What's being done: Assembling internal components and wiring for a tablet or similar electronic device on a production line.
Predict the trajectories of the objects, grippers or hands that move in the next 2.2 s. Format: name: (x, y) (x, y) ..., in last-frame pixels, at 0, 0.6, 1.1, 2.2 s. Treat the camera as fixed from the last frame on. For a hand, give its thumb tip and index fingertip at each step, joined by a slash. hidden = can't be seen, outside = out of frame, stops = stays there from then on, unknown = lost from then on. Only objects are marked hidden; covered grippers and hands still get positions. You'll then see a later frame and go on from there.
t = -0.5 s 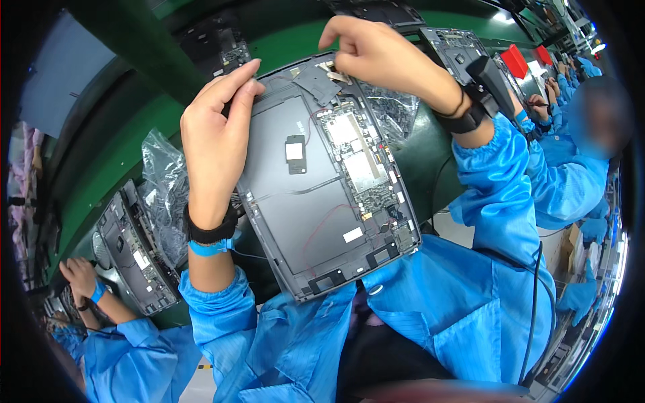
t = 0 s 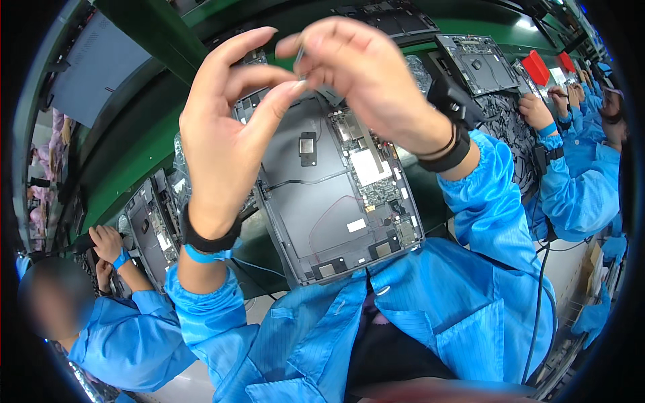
small thin dark strip component: (299, 57) (338, 41) (323, 39) hidden
left hand: (290, 82)/(266, 38) (329, 45)/(328, 40) (319, 48)/(319, 43) (317, 59)/(310, 58)
right hand: (313, 38)/(294, 49) (350, 38)/(339, 20) (341, 44)/(347, 34) (342, 58)/(340, 51)

